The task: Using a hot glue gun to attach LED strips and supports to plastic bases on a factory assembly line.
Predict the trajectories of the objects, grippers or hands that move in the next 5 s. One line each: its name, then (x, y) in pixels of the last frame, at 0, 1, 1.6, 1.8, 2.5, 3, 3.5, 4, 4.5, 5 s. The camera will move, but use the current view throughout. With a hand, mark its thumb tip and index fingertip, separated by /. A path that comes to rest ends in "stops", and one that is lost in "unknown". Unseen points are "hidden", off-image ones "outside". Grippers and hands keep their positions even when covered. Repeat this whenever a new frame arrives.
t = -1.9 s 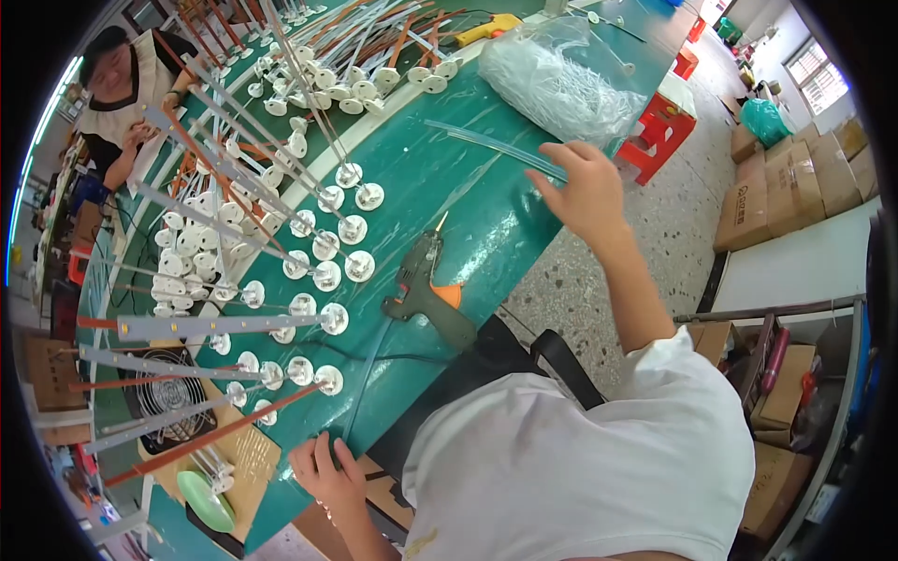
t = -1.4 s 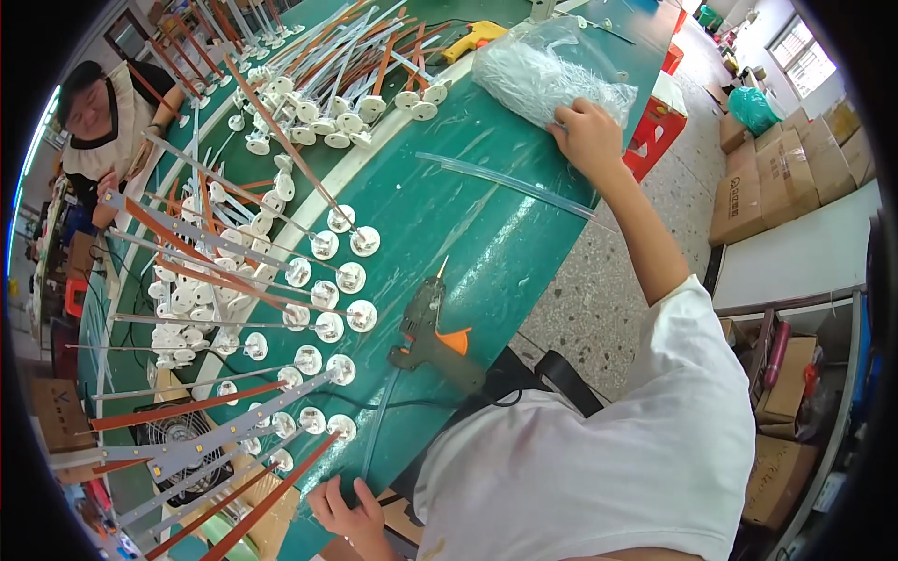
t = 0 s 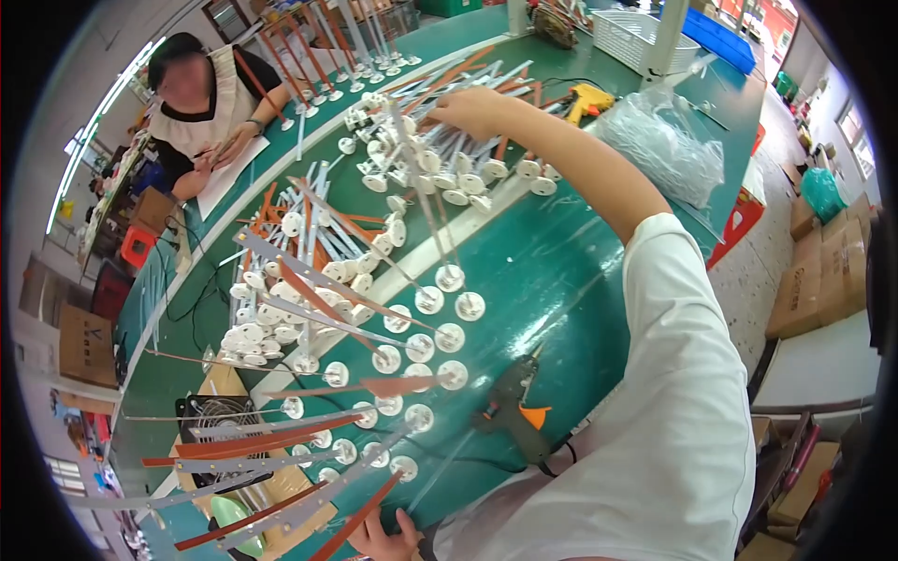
bunch of LED strips on white bases: (414, 119) (406, 118) (404, 107) (404, 107) (435, 110) (432, 102) (421, 113) (421, 114) (418, 122) (428, 97)
right hand: (475, 127)/(440, 117) (387, 172)/(381, 164) (346, 90)/(350, 89) (448, 105)/(443, 106) (473, 128)/(464, 121) (478, 112)/(471, 103) (459, 126)/(453, 125) (446, 117)/(436, 112) (451, 143)/(442, 132) (458, 110)/(447, 94)

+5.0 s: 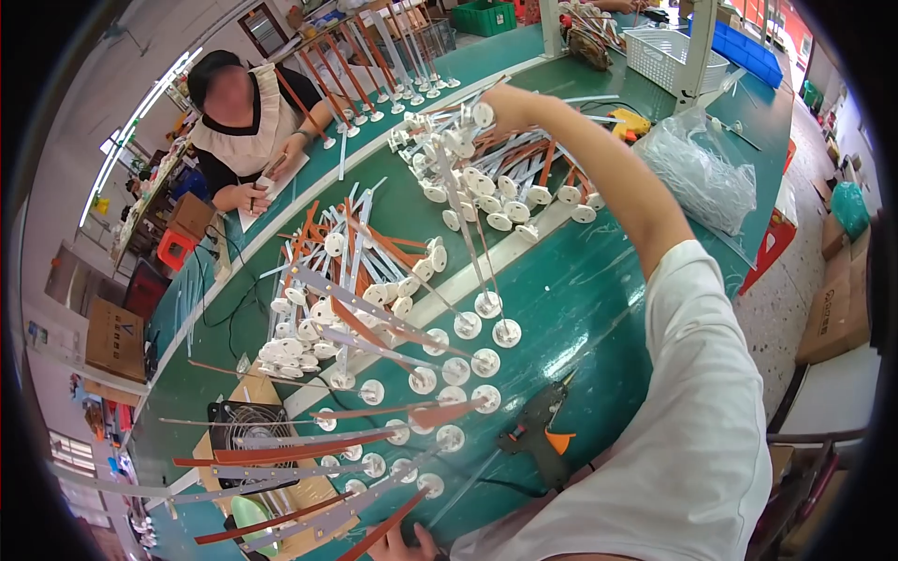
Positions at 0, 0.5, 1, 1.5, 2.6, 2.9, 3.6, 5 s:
bunch of LED strips on white bases: (470, 123) (448, 139) (462, 130) (475, 32) (636, 254) (637, 252) (613, 259) (615, 286)
left hand: (424, 527)/(406, 523) (425, 528)/(404, 519) (420, 524)/(405, 521) (415, 522)/(401, 521) stops
right hand: (499, 136)/(488, 118) (477, 158)/(470, 143) (488, 140)/(480, 127) (490, 43)/(480, 27) (664, 225)/(653, 222) (667, 239)/(658, 230) (631, 247)/(604, 240) (569, 216)/(561, 212)

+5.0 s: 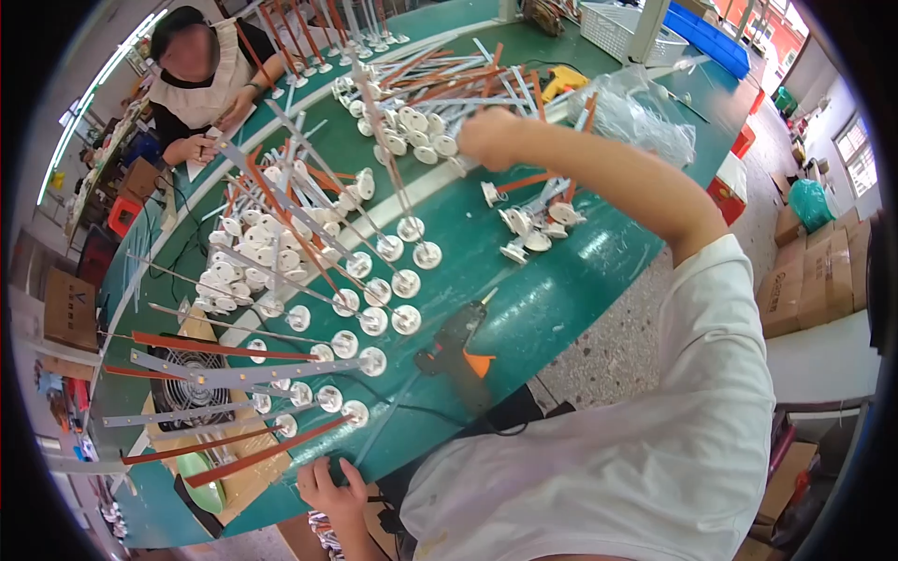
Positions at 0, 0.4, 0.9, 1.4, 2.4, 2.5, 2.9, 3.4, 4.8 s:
bunch of LED strips on white bases: (372, 87) (372, 87) (379, 92) (380, 80) (556, 164) (549, 163) (538, 207) stops
left hand: (344, 463)/(331, 462) (343, 463)/(331, 462) (355, 465)/(340, 460) (349, 465)/(336, 462) (338, 458)/(330, 456) (340, 458)/(330, 454) (342, 456)/(334, 453) (338, 457)/(331, 455) outside/(410, 560)
right hand: (498, 153)/(490, 150) (421, 95)/(421, 94) (411, 135)/(415, 119) (393, 106)/(408, 80) (570, 172)/(541, 153) (578, 175)/(546, 157) (568, 179)/(551, 151) (510, 191)/(514, 174) (511, 449)/(514, 429)

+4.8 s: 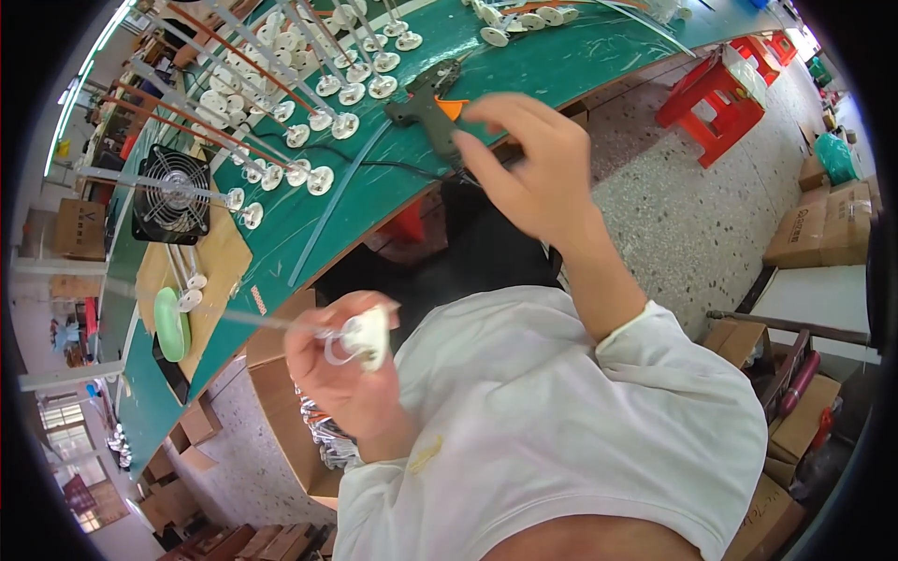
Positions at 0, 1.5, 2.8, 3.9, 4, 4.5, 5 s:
dark green hot glue gun: (428, 105) (452, 293) (437, 321) (472, 291) (469, 290) (455, 298) (458, 297)
single LED strip on a round white base: (316, 331) (253, 327) (341, 265) (332, 239) (339, 239) (364, 243) (370, 245)
left hand: (382, 392)/(320, 308) (312, 364)/(269, 319) (359, 363)/(309, 312) (338, 315)/(322, 273) (339, 317)/(322, 274) (350, 316)/(321, 279) (360, 316)/(322, 280)
right hand: (473, 153)/(476, 127) (452, 348)/(420, 310) (423, 385)/(386, 336) (470, 327)/(462, 315) (466, 327)/(460, 314) (457, 332)/(458, 320) (460, 331)/(462, 319)

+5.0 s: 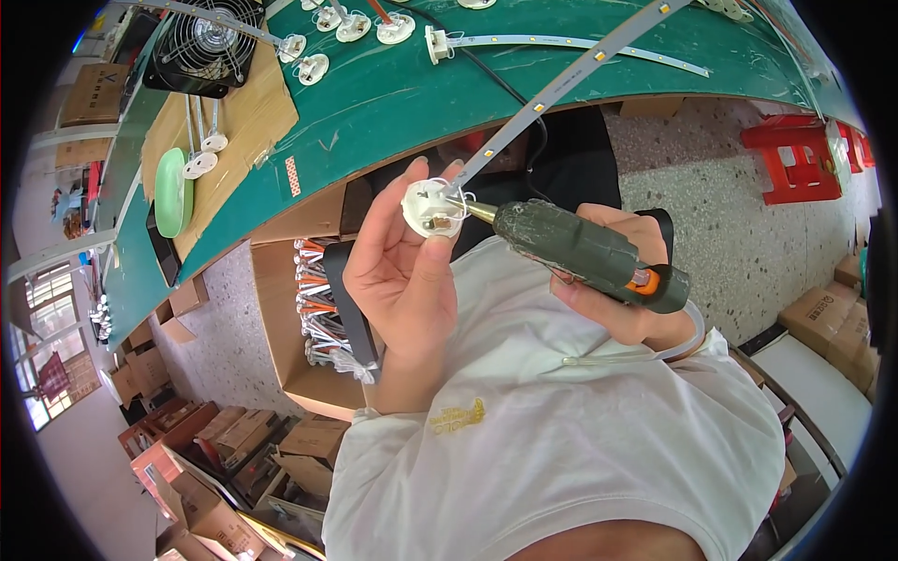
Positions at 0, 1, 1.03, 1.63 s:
single LED strip on a round white base: (494, 146) (466, 142) (465, 142) (445, 157)
left hand: (449, 236)/(405, 171) (461, 235)/(402, 176) (462, 234)/(402, 175) (384, 240)/(419, 167)

